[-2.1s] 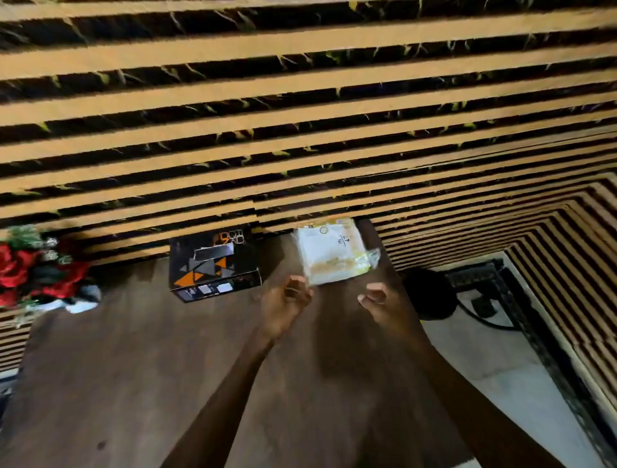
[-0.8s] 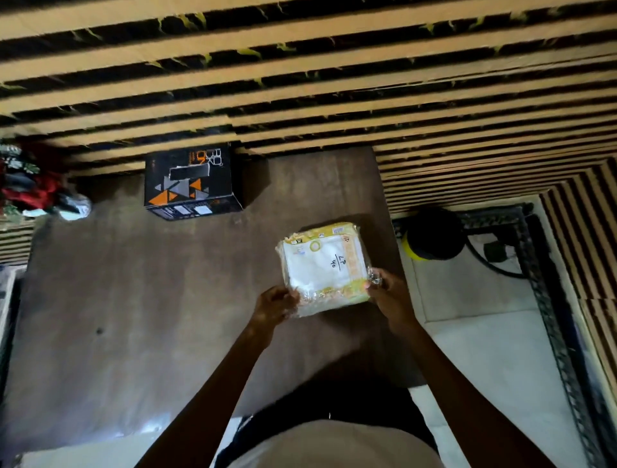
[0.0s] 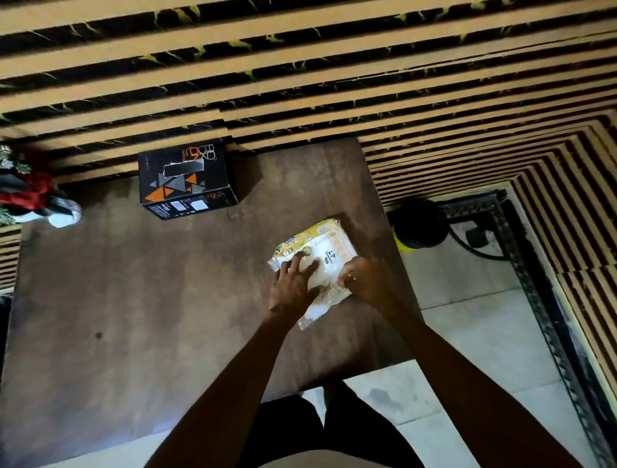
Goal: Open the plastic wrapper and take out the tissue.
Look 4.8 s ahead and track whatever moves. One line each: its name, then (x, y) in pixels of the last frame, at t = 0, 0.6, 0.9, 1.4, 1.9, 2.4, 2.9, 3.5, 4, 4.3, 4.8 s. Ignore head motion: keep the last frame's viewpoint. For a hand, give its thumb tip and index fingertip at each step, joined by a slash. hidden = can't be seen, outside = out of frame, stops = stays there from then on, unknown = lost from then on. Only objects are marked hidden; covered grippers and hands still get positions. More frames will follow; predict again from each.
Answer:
clear plastic wrapper with yellow print: (316, 261) (321, 257) (320, 259) (324, 263) (331, 268) (331, 263) (332, 258) (326, 254) (329, 263) (329, 264) (334, 279)
stack of white tissues with orange border: (321, 267) (327, 262) (326, 265) (327, 265) (334, 269) (335, 266) (336, 261) (330, 257) (333, 267) (334, 265) (336, 279)
left hand: (322, 286)/(317, 259) (334, 287)/(321, 258) (335, 288)/(321, 261) (352, 307)/(347, 300) (343, 293)/(342, 296) (351, 297)/(357, 293) (356, 295)/(362, 289) (363, 291)/(363, 284) (326, 283)/(315, 258) (316, 269)/(305, 258) (288, 264)/(290, 273)
right hand: (345, 283)/(342, 286) (337, 273)/(347, 270) (337, 278)/(347, 275) (373, 286)/(372, 298) (383, 303)/(383, 308) (390, 307)/(379, 298) (367, 282)/(371, 281) (361, 267)/(360, 275) (350, 269)/(359, 269) (337, 263)/(341, 265) (352, 284)/(350, 277)

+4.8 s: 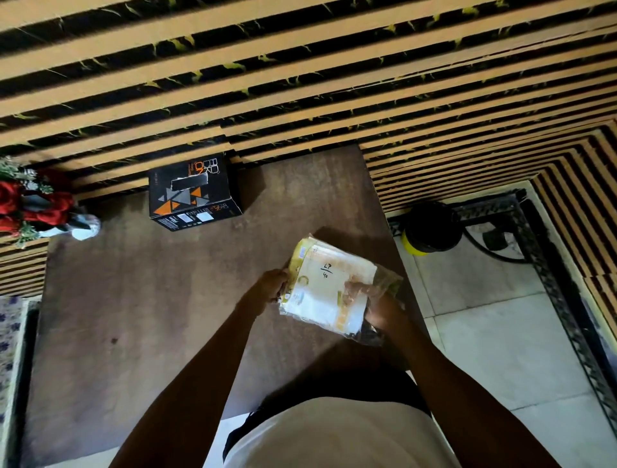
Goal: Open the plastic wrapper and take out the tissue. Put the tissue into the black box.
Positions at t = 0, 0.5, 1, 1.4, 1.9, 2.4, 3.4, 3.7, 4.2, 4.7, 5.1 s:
clear plastic wrapper with yellow print: (333, 289) (336, 291) (311, 284) (325, 277) (337, 246) stops
stack of white tissues with orange border: (333, 289) (332, 291) (372, 285) (408, 232) (350, 314) stops
black box with orange and grey triangles: (193, 190) (193, 190) (193, 190) (193, 190) (193, 190) (193, 190) (177, 223) (186, 300) (174, 335) (185, 330) (186, 330)
left hand: (286, 274)/(288, 283) (296, 277)/(304, 287) (263, 279)/(263, 284) (280, 271)/(276, 274) (298, 273)/(295, 268) (271, 264)/(265, 258) (150, 243)/(147, 233) (158, 333)/(148, 316) (198, 356)/(174, 296) (205, 357)/(194, 289) (205, 357)/(194, 289)
right hand: (350, 293)/(347, 287) (369, 291)/(361, 298) (385, 289)/(387, 275) (421, 248)/(420, 229) (365, 316)/(365, 307) (327, 264)/(331, 263) (199, 247)/(222, 222) (218, 332)/(236, 302) (227, 324)/(232, 315) (229, 322)/(240, 309) (232, 321)/(240, 310)

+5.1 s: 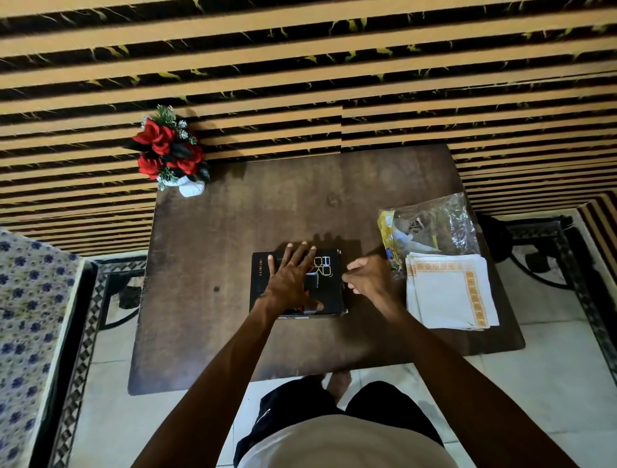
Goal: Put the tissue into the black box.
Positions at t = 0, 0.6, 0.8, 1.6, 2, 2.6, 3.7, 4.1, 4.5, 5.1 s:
stack of white tissues with orange border: (450, 291) (450, 291) (450, 291) (448, 292) (445, 292) (388, 278) (372, 286) (367, 285) (372, 286) (364, 284)
left hand: (321, 307)/(312, 245) (342, 284)/(343, 266) (346, 293)/(342, 259) (354, 315)/(340, 251) (357, 315)/(341, 250) (356, 314)/(349, 241) (351, 300)/(343, 257) (355, 301)/(342, 248) (349, 301)/(343, 249) (349, 301)/(342, 246)
right hand: (342, 279)/(347, 271) (366, 279)/(373, 267) (372, 285)/(379, 269) (462, 298)/(462, 294) (471, 300)/(463, 296) (408, 295)/(395, 292) (389, 289)/(386, 276) (377, 283)/(380, 270) (379, 287)/(373, 276) (366, 288)/(360, 283)

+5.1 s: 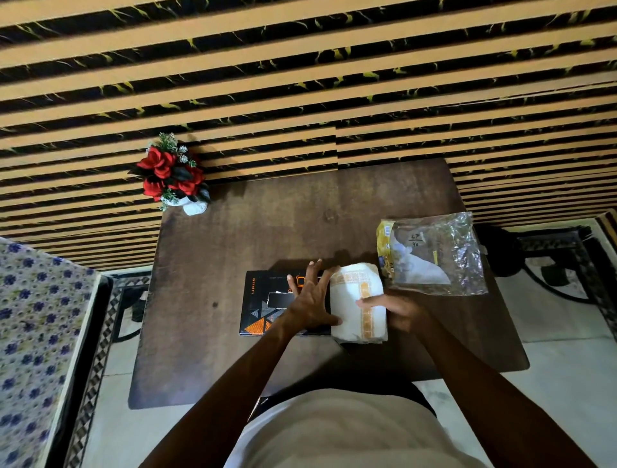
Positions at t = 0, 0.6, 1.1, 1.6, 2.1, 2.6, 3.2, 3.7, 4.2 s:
left hand: (341, 321)/(334, 266) (320, 339)/(335, 274) (319, 343)/(332, 274) (319, 344)/(331, 277) (319, 344)/(333, 275) (332, 336)/(330, 275) stops
right hand: (358, 307)/(353, 302) (362, 302)/(355, 299) (366, 304)/(361, 303) (361, 317)/(364, 308) (370, 308)/(371, 306) (370, 310)/(379, 289) (359, 318)/(357, 309) (359, 319)/(356, 314) (351, 319)/(350, 313)

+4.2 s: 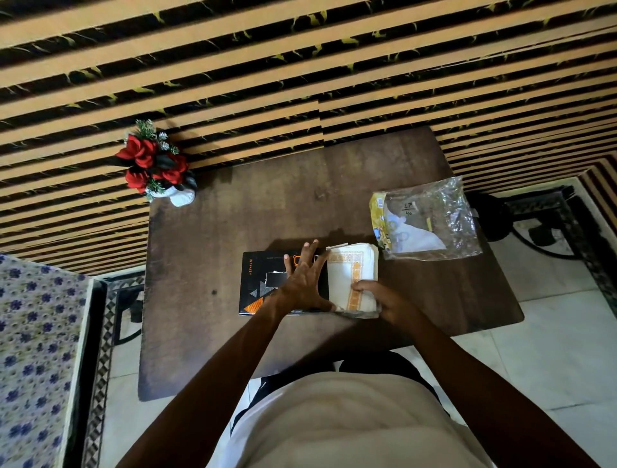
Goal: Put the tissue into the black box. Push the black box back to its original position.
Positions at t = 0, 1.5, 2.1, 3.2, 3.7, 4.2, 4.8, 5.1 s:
stack of white tissues with orange border: (351, 279) (342, 281) hidden (278, 277) (286, 278) (291, 260) (282, 158) (280, 159)
black box with orange and grey triangles: (283, 282) (286, 282) (287, 284) (287, 282) (290, 280) (294, 265) (284, 168) (282, 168)
left hand: (334, 307)/(326, 248) (335, 306)/(328, 252) (319, 312)/(310, 249) (333, 305)/(342, 250) (266, 270)/(241, 252) (265, 265)/(256, 256) (260, 160)/(251, 153) (258, 158)/(247, 155)
right hand: (351, 289)/(349, 285) (338, 275)/(347, 266) (324, 290)/(328, 274) (347, 273)/(349, 270) (318, 256)/(324, 261) (311, 270)/(322, 249) (303, 164)/(308, 155) (295, 159)/(305, 149)

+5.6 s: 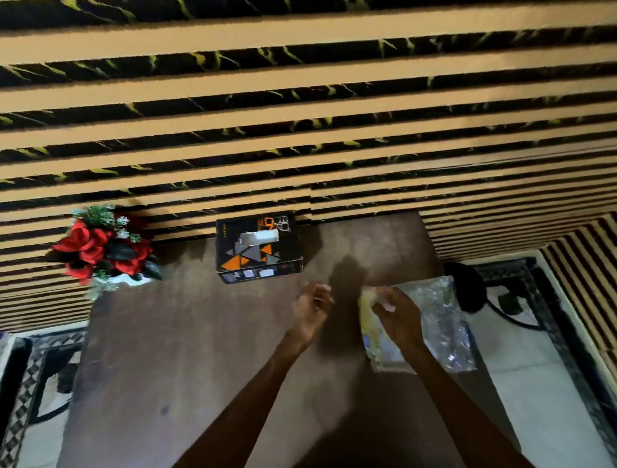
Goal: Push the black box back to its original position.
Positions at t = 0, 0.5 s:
clear plastic wrapper with yellow print: (424, 323) (432, 348)
left hand: (330, 308)/(332, 307) (426, 351)/(434, 339)
right hand: (372, 306)/(377, 297) (440, 322)/(446, 305)

